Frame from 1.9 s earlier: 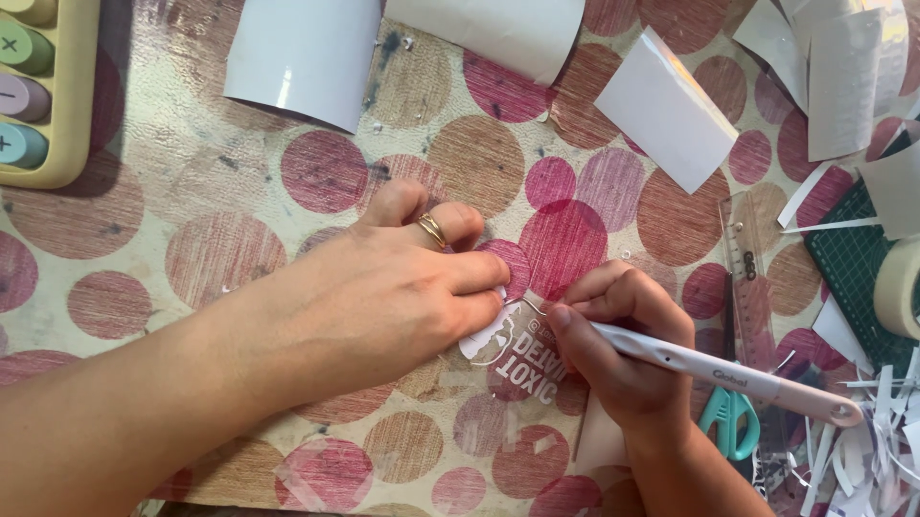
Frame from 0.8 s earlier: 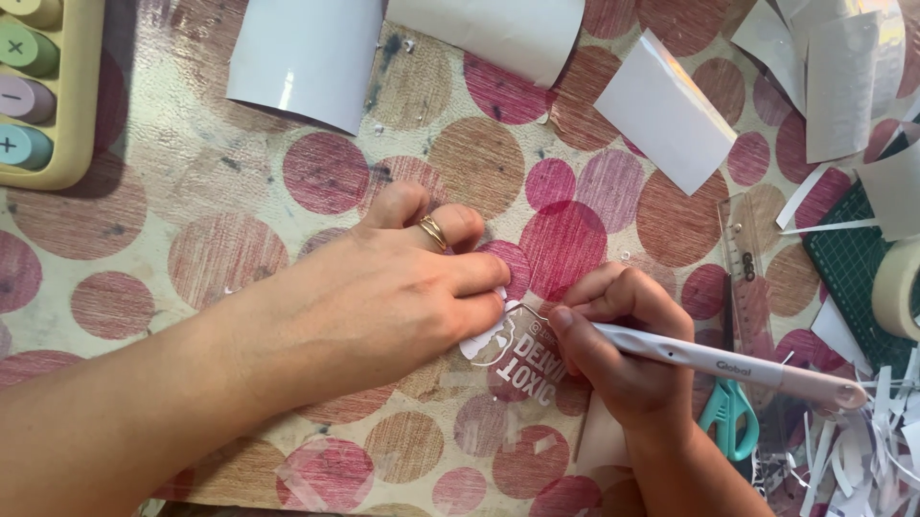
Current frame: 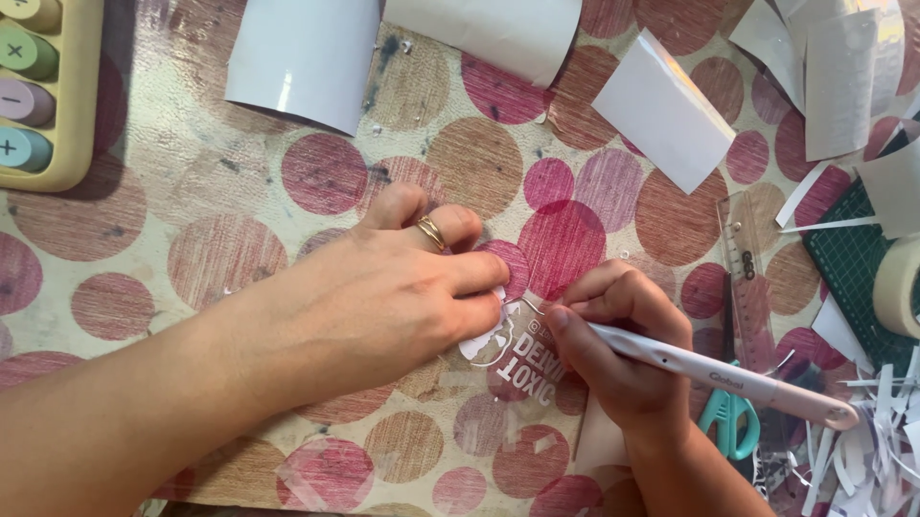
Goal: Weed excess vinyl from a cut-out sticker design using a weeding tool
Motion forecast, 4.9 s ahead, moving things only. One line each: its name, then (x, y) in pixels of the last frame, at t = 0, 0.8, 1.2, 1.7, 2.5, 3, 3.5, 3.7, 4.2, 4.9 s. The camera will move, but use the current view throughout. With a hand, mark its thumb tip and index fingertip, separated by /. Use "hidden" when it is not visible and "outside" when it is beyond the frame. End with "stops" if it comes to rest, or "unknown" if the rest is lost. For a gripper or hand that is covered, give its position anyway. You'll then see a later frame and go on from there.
white weeding tool with metal hook: (690, 363) (696, 365) (697, 365) (699, 373) (709, 322) (701, 333) (695, 337) (703, 334) (699, 337) (698, 342)
left hand: (456, 319)/(452, 325) (454, 320)/(456, 323) (458, 323)/(455, 323) (436, 305)/(479, 308) (441, 321)/(477, 314) (450, 332)/(476, 321) (459, 326)/(472, 320) (453, 329)/(478, 321) (460, 329)/(474, 323) (447, 327)/(477, 320)
right hand: (553, 310)/(596, 333) (555, 315)/(591, 335) (557, 316)/(596, 335) (556, 317)/(591, 337) (574, 323)/(598, 307) (561, 332)/(588, 327) (556, 333)/(588, 329) (561, 331)/(594, 330) (556, 332)/(588, 331) (555, 336)/(590, 335)

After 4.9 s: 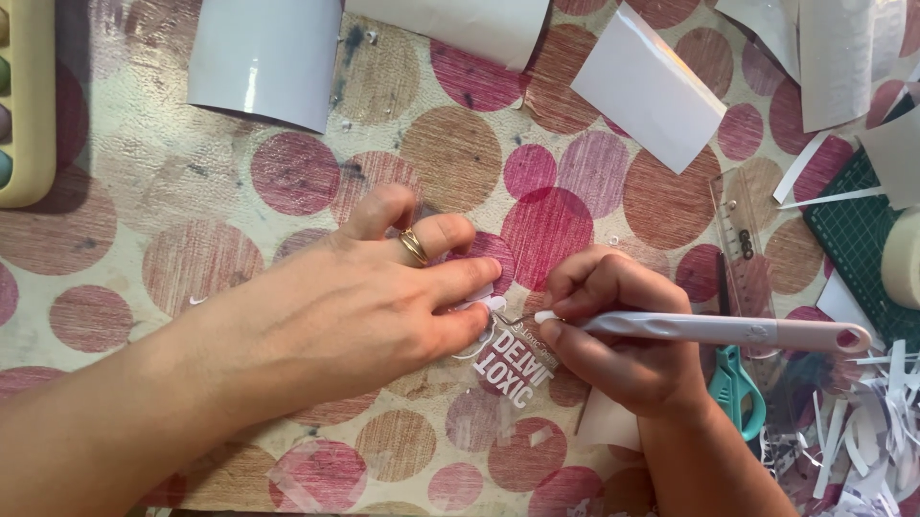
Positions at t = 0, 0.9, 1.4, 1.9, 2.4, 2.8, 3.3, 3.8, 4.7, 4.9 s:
right hand: (543, 328)/(578, 325) (543, 328)/(578, 325) (541, 326)/(580, 324) (541, 325)/(577, 322) (540, 326)/(580, 322) (541, 326)/(577, 321) (560, 297)/(579, 301) (545, 305)/(570, 309) (548, 307)/(577, 314) (546, 305)/(578, 314)

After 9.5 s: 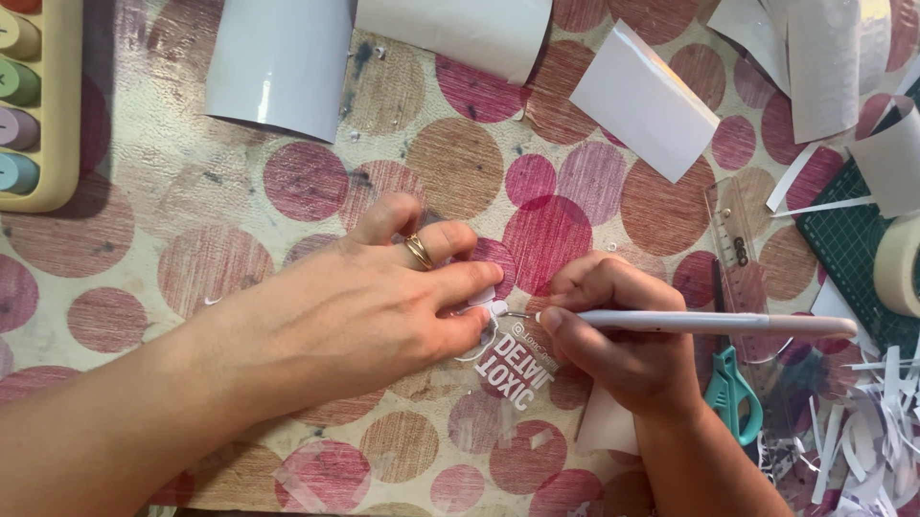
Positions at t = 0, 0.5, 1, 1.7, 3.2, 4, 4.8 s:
white weeding tool with metal hook: (681, 322) (698, 300) (706, 317) (685, 308) (730, 290) stops
left hand: (434, 326)/(467, 315) (429, 321)/(472, 315) (465, 324)/(484, 299) (456, 340)/(456, 296) (466, 184)/(421, 184) (462, 151)/(362, 157) (426, 144)/(409, 134)
right hand: (548, 316)/(581, 326) (579, 303)/(603, 311) (604, 305)/(618, 308) (593, 296)/(610, 300) (667, 258)/(680, 260) (663, 263)/(677, 265) (661, 265)/(678, 268)

